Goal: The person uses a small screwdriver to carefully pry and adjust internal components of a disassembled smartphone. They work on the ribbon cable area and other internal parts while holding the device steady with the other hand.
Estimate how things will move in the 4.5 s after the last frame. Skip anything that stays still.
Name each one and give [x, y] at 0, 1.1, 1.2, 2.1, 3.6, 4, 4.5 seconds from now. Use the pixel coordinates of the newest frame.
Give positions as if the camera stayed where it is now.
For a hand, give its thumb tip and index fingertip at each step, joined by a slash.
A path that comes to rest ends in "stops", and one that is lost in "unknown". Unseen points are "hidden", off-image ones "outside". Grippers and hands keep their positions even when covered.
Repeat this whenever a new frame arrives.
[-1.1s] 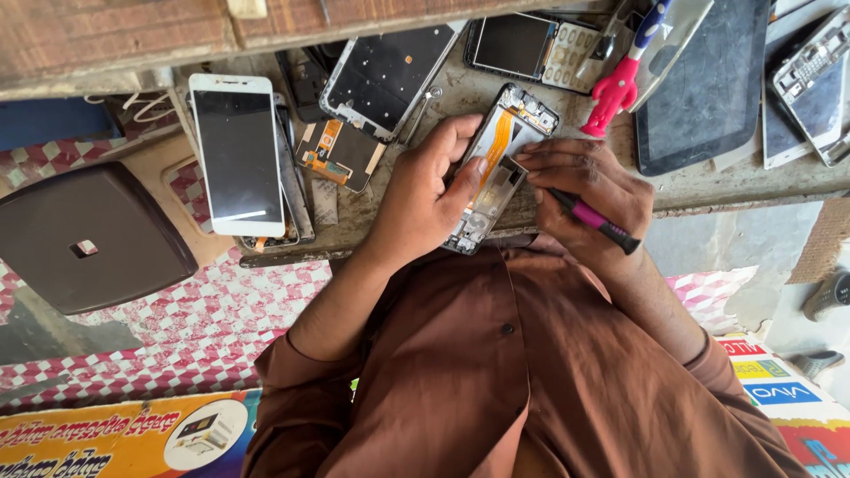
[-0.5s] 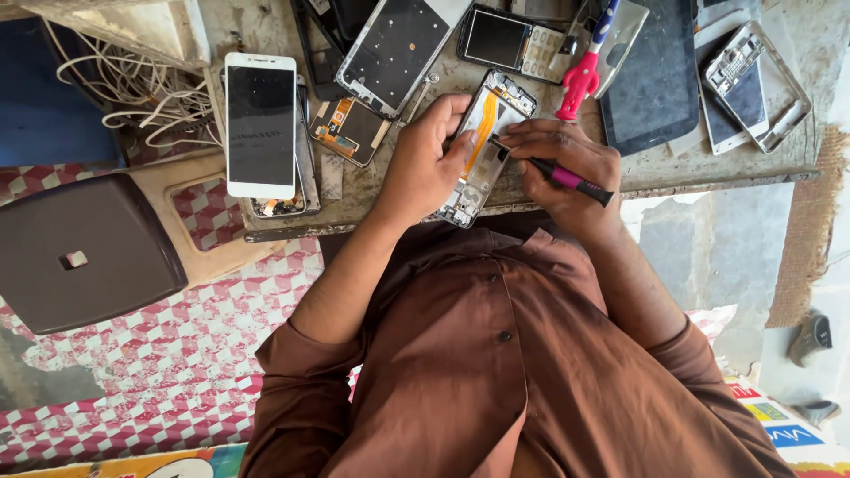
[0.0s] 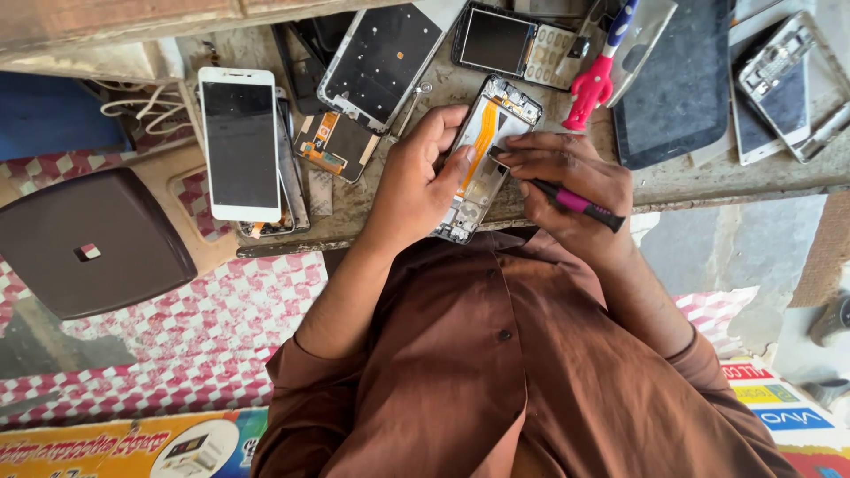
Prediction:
right hand: [522, 181]/[518, 166] [526, 165]/[527, 154] [524, 162]/[525, 152] [525, 165]/[523, 155] stops

